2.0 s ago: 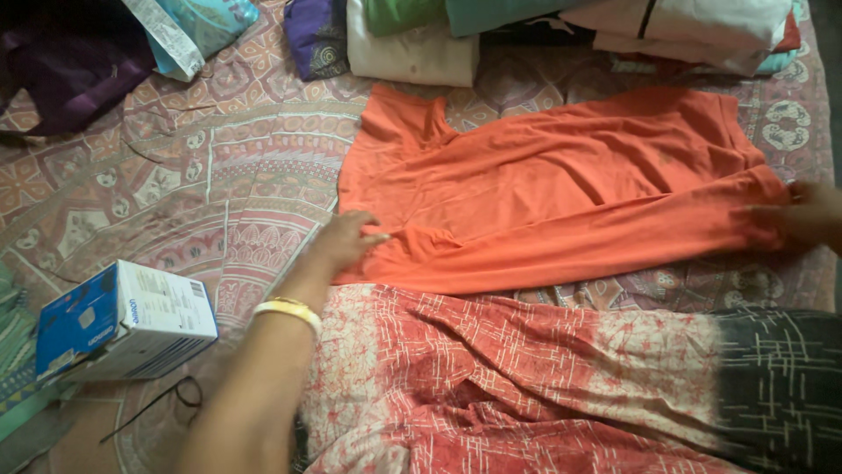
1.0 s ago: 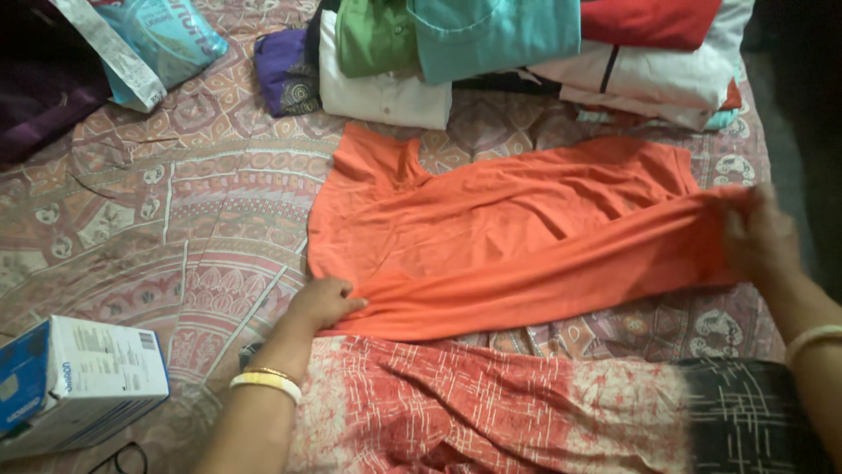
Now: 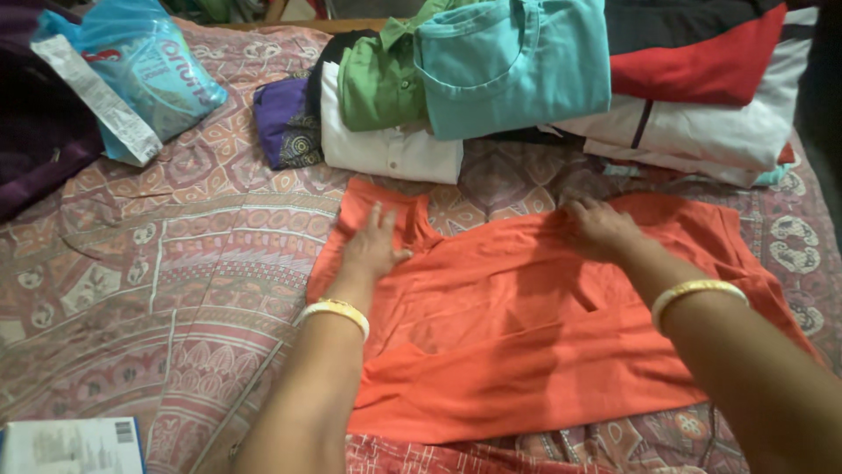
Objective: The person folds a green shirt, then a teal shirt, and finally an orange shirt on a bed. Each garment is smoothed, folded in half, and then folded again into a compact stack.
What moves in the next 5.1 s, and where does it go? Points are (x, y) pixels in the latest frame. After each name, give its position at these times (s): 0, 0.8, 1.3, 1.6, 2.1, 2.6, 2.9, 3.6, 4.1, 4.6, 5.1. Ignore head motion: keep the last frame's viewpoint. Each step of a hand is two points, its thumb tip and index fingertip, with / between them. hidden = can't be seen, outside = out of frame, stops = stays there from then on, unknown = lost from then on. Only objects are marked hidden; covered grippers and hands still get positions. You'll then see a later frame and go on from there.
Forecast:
orange shirt: (539, 323) (547, 327) (554, 345) (548, 348) (560, 338) (574, 335) (606, 344) (461, 366) (460, 358) (442, 354) (443, 355)
left hand: (410, 255)/(391, 208) (373, 247)/(361, 238) (396, 356)/(401, 334) (386, 347)/(401, 305) (393, 355)/(389, 335) (426, 399)/(428, 329) (483, 397)/(472, 334) (392, 337)/(363, 303) (460, 312)/(439, 280) (549, 315)/(532, 304) (544, 286)/(538, 272)
right hand: (557, 238)/(564, 202) (672, 218)/(666, 207) (763, 368)/(742, 320) (710, 321)/(713, 301) (696, 297)/(736, 287) (730, 289)/(755, 294) (787, 269)/(803, 281) (546, 320)/(573, 290) (542, 365)/(580, 333) (569, 407)/(566, 394) (553, 436)/(561, 430)

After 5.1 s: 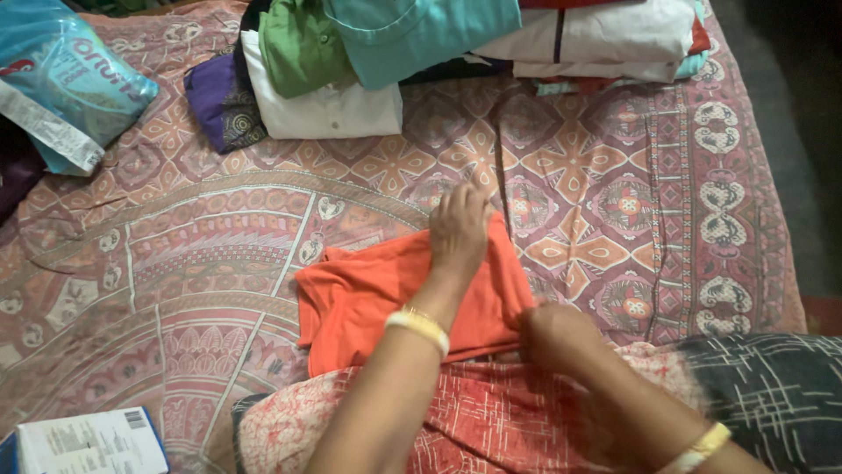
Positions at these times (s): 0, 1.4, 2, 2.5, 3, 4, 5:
orange shirt: (410, 292) (440, 290) (473, 280) (464, 290) (406, 284) (403, 228) (472, 270)
left hand: (491, 209)/(484, 197) (373, 295)/(365, 285) (400, 307)/(394, 295) (446, 313)/(391, 264) (342, 260)/(375, 256) (332, 263)/(361, 255) (409, 245)/(411, 244)
right hand: (522, 343)/(530, 337) (517, 244)/(504, 230) (574, 247)/(570, 211) (525, 268)/(555, 220) (380, 291)/(366, 287) (419, 227)/(414, 204) (507, 244)/(530, 233)

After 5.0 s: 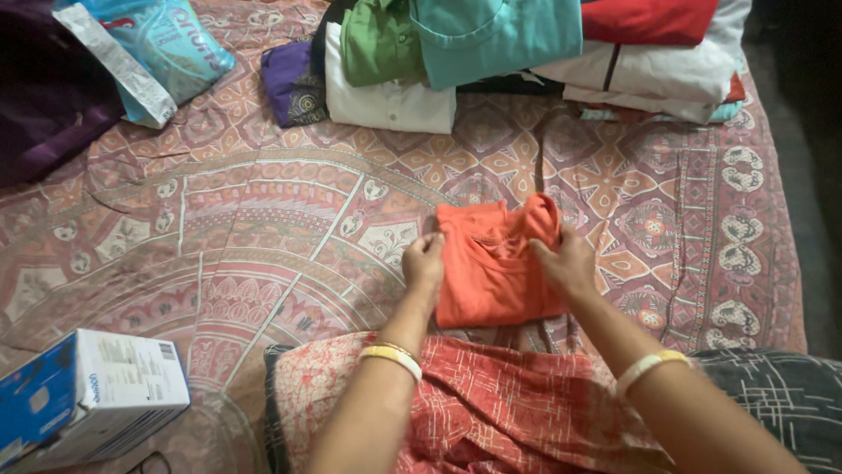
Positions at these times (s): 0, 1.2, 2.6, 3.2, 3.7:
orange shirt: (497, 263) (499, 259) outside outside outside
left hand: (439, 236)/(439, 236) (445, 248)/(430, 251) (462, 323)/(449, 297) (477, 301)/(475, 275) (419, 234)/(501, 174)
right hand: (531, 245)/(552, 240) (544, 234)/(560, 225) outside (613, 220)/(606, 198) (727, 197)/(627, 167)

